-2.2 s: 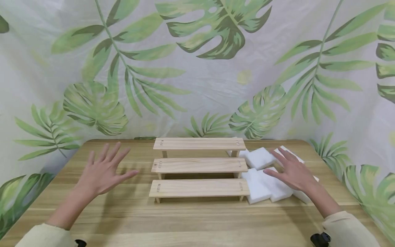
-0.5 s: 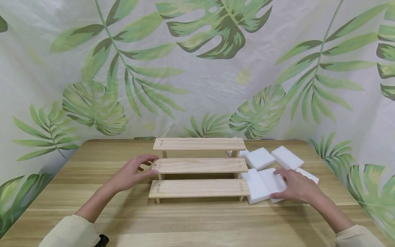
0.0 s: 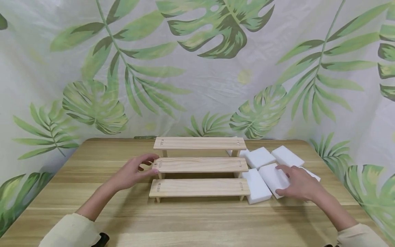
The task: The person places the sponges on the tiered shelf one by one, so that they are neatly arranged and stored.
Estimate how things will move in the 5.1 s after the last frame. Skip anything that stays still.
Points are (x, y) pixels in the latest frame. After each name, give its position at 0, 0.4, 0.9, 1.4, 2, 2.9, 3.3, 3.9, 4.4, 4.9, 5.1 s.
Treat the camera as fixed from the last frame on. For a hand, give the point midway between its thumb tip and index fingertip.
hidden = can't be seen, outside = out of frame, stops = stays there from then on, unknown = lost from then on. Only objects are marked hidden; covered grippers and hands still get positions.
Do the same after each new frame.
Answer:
white rectangular sponge: (275, 180) (275, 172) (273, 160) (272, 146) (258, 138) (225, 135) (208, 136) (190, 137) (184, 137) (180, 137) (180, 137)
right hand: (268, 179) (267, 173) (266, 162) (267, 149) (255, 142) (223, 137) (208, 138) (190, 139) (183, 138) (180, 137) (180, 138)

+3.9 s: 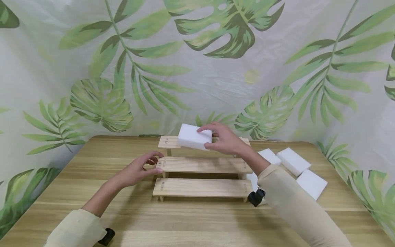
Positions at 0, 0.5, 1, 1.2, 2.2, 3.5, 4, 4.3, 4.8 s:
white rectangular sponge: (195, 137) (189, 136) (185, 136) stops
white rectangular sponge: (269, 156) (269, 156) (269, 156) (269, 156) (269, 156) (269, 156) (269, 156) (269, 156) (264, 165)
right hand: (195, 139) (188, 138) (184, 137) (184, 137) (185, 138) (238, 135) (256, 144) (259, 150) (258, 156)

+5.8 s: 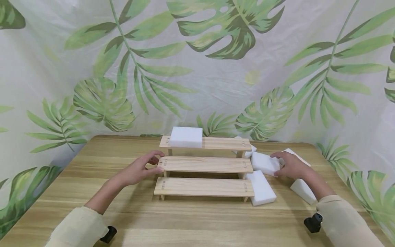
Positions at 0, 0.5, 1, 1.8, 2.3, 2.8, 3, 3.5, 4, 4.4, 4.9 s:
white rectangular sponge: (266, 163) (267, 164) (270, 159) (272, 143) (268, 136) (260, 134) (256, 134) (244, 135) (236, 137) (230, 138) (225, 139)
right hand: (264, 165) (267, 167) (270, 162) (272, 147) (269, 141) (261, 137) (258, 137) (246, 139) (238, 140) (233, 140) (229, 140)

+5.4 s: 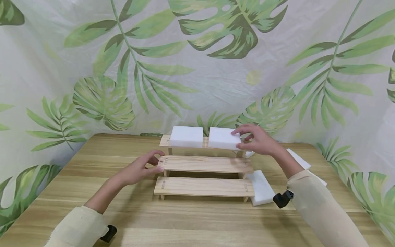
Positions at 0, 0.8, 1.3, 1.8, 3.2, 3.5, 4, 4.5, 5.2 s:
white rectangular sponge: (262, 188) (262, 188) (262, 188) (262, 188) (262, 187) (264, 182) (263, 180) (265, 177) (274, 163)
right hand: (227, 140) (227, 139) (227, 139) (242, 138) (252, 174) (255, 170) (253, 182) (259, 178) (270, 164)

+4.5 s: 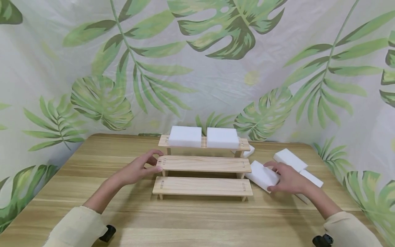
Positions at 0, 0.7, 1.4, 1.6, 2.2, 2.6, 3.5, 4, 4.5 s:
white rectangular sponge: (263, 176) (271, 162) (271, 162) (270, 163) (262, 168) (253, 168) (228, 167) (218, 167) (207, 168)
right hand: (257, 178) (268, 163) (269, 163) (268, 164) (259, 169) (250, 170) (228, 169) (218, 168) (208, 169)

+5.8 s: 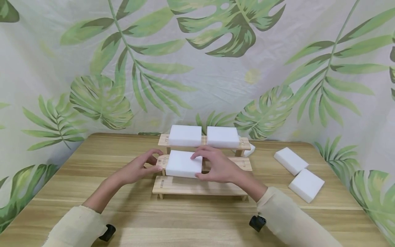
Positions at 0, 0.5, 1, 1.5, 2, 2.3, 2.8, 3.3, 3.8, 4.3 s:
right hand: (187, 167) (186, 166) (186, 166) (186, 164) (185, 160) (185, 159) (185, 159) (185, 159) (186, 159) (197, 158)

